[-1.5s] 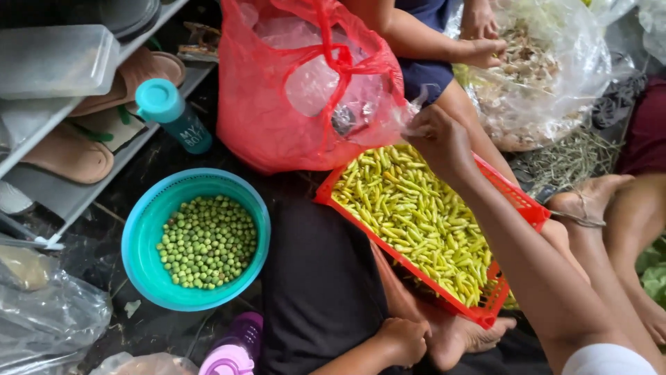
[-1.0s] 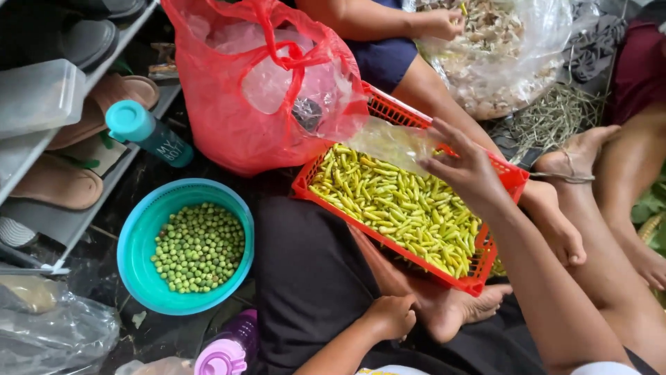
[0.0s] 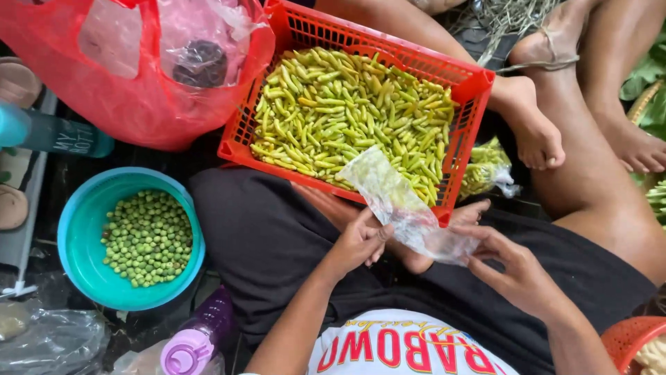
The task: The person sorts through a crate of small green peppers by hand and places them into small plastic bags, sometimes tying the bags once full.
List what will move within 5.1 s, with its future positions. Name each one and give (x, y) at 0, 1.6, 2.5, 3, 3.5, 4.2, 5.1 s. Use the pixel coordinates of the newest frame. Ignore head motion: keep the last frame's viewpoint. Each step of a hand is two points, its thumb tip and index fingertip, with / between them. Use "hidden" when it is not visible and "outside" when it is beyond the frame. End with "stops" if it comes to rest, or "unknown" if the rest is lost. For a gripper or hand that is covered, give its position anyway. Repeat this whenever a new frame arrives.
small clear plastic bag: (401, 206) (416, 153) (402, 199) (408, 218) (414, 220) (420, 228) (336, 179)
left hand: (391, 228)/(386, 201) (400, 248)/(401, 221) (384, 232)/(384, 237) (390, 243)/(387, 262) (389, 248)/(389, 266) (414, 272)/(396, 265) (358, 199)/(370, 205)
right hand: (463, 263)/(457, 228) (416, 234)/(413, 218) (421, 229)/(415, 217) (407, 237)/(405, 238) (433, 226)/(404, 224) (426, 254)/(428, 247) (368, 195)/(361, 195)

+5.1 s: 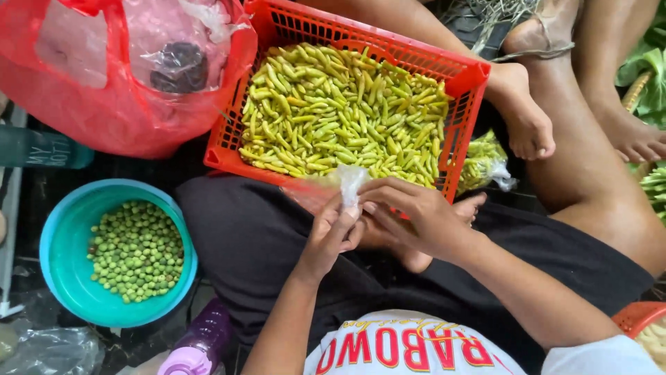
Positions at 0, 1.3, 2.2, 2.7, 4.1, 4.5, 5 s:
small clear plastic bag: (331, 190) (322, 199) (320, 173) (321, 173) (338, 176) (349, 168) (351, 177)
handful of green peppers: hidden hidden hidden (404, 141) (396, 166) (395, 162) (400, 177)
left hand: (355, 209)/(367, 214) (382, 199)/(379, 210) (344, 182)/(349, 160) (349, 180)/(356, 158) (365, 178)/(379, 175) (378, 176)/(390, 154) (386, 180)/(400, 167)
right hand: (365, 208)/(357, 207) (371, 195)/(356, 172) (351, 132)/(354, 100) (396, 148)/(391, 133) (401, 186)/(381, 161) (404, 176)/(389, 162) (400, 193)/(382, 151)

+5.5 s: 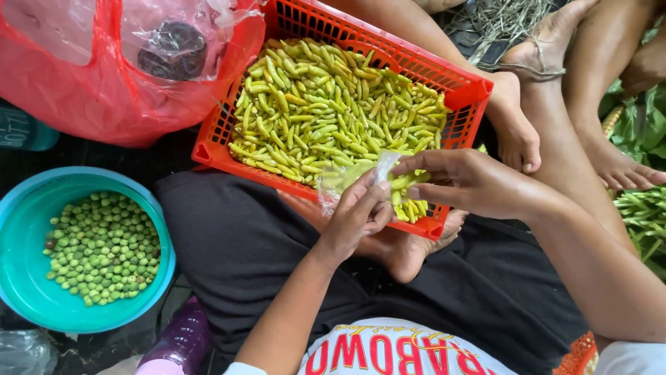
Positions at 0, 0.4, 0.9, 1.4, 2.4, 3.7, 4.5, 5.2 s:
small clear plastic bag: (356, 180) (359, 179) (357, 178) (390, 166) (361, 167) (376, 170) (380, 170) (384, 185)
left hand: (386, 185)/(401, 165) (395, 183)/(410, 167) (392, 182)/(406, 171) (383, 177)/(385, 181) (362, 180)/(374, 185) (390, 184)/(400, 170) (395, 193)/(396, 189) (407, 214)/(416, 214)
right hand: (413, 194)/(394, 177) (401, 175)/(391, 162) (409, 167)/(391, 151) (401, 161)/(390, 145) (344, 146)/(343, 132) (411, 178)/(401, 158) (407, 102)/(399, 98) (344, 153)/(337, 131)

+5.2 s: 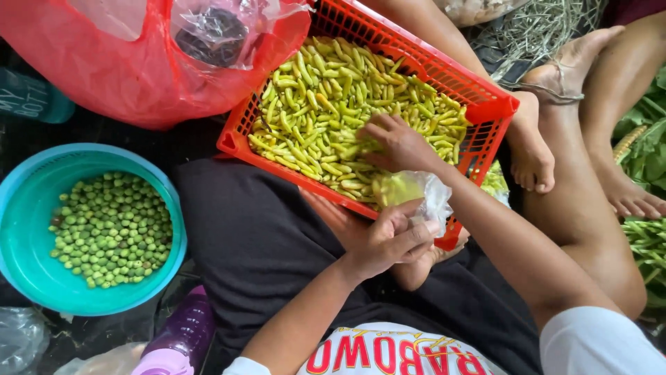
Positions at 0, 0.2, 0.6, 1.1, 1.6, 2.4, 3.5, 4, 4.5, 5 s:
handful of green peppers: hidden (415, 141) (490, 193) (459, 194) (451, 194) hidden hidden hidden hidden hidden
handful of green peppers: hidden hidden hidden hidden hidden hidden hidden (482, 187) (447, 206) hidden
left hand: (435, 227)/(444, 228) (429, 221)/(444, 213) (434, 219)/(440, 222) (428, 213)/(444, 203) (431, 212)/(437, 204) (434, 217)/(444, 211) (417, 222)/(429, 225) (422, 222)/(427, 224) (424, 224)/(429, 224) (422, 222)/(423, 225)
right hand: (365, 159)/(362, 136) (400, 155)/(398, 132) (486, 206)/(453, 191) (457, 217)/(436, 177) (453, 207)/(442, 188) (456, 203)/(444, 173) (402, 162)/(398, 142) (487, 207)/(455, 180) (442, 196)/(428, 188) (456, 216)/(432, 192)

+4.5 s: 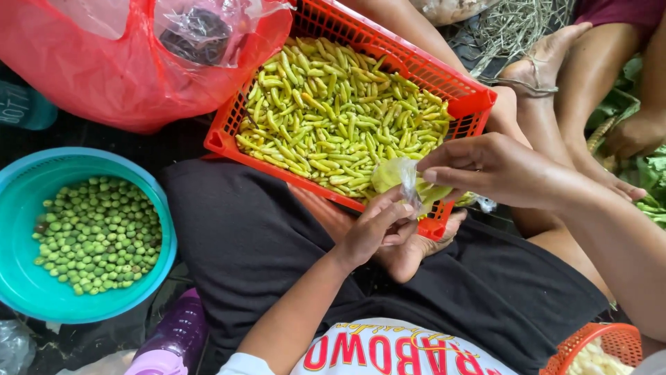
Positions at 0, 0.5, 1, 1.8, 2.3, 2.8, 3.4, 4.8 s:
handful of green peppers: hidden hidden hidden (429, 158) (427, 182) (421, 176) hidden hidden
left hand: (413, 207)/(419, 207) (412, 206)/(412, 208) (395, 202)/(405, 203) (393, 202)/(402, 208) (404, 206)/(411, 206) (406, 203)/(419, 192) (402, 197)/(413, 200) (390, 198)/(400, 202)
right hand: (429, 179)/(416, 173) (443, 196)/(420, 176) (415, 147)/(405, 129) (424, 171)/(413, 148) (433, 182)/(418, 170) (434, 187)/(413, 165) (434, 185)/(420, 167) (468, 190)/(448, 166)

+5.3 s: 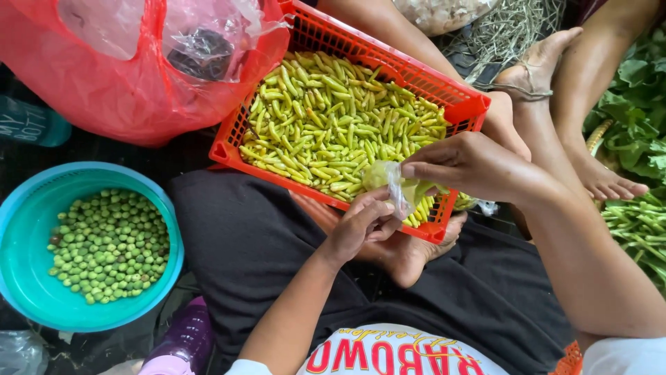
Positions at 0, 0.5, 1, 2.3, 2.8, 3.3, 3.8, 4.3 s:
small clear plastic bag: (390, 185) (394, 184) (406, 188) (390, 204) (474, 205) (432, 248) (465, 258) (564, 349)
left hand: (393, 206)/(408, 205) (388, 205)/(410, 190) (385, 204)/(409, 197) (391, 222)/(407, 202) (402, 228)/(410, 235) (426, 275)/(423, 274) (475, 338)/(485, 317) outside
right hand: (408, 175)/(402, 175) (428, 183)/(411, 173) (434, 193)/(420, 185) (459, 203)/(439, 188) (438, 264)/(418, 232) (504, 281)/(492, 306) (443, 287)/(399, 269) (562, 344)/(523, 352)

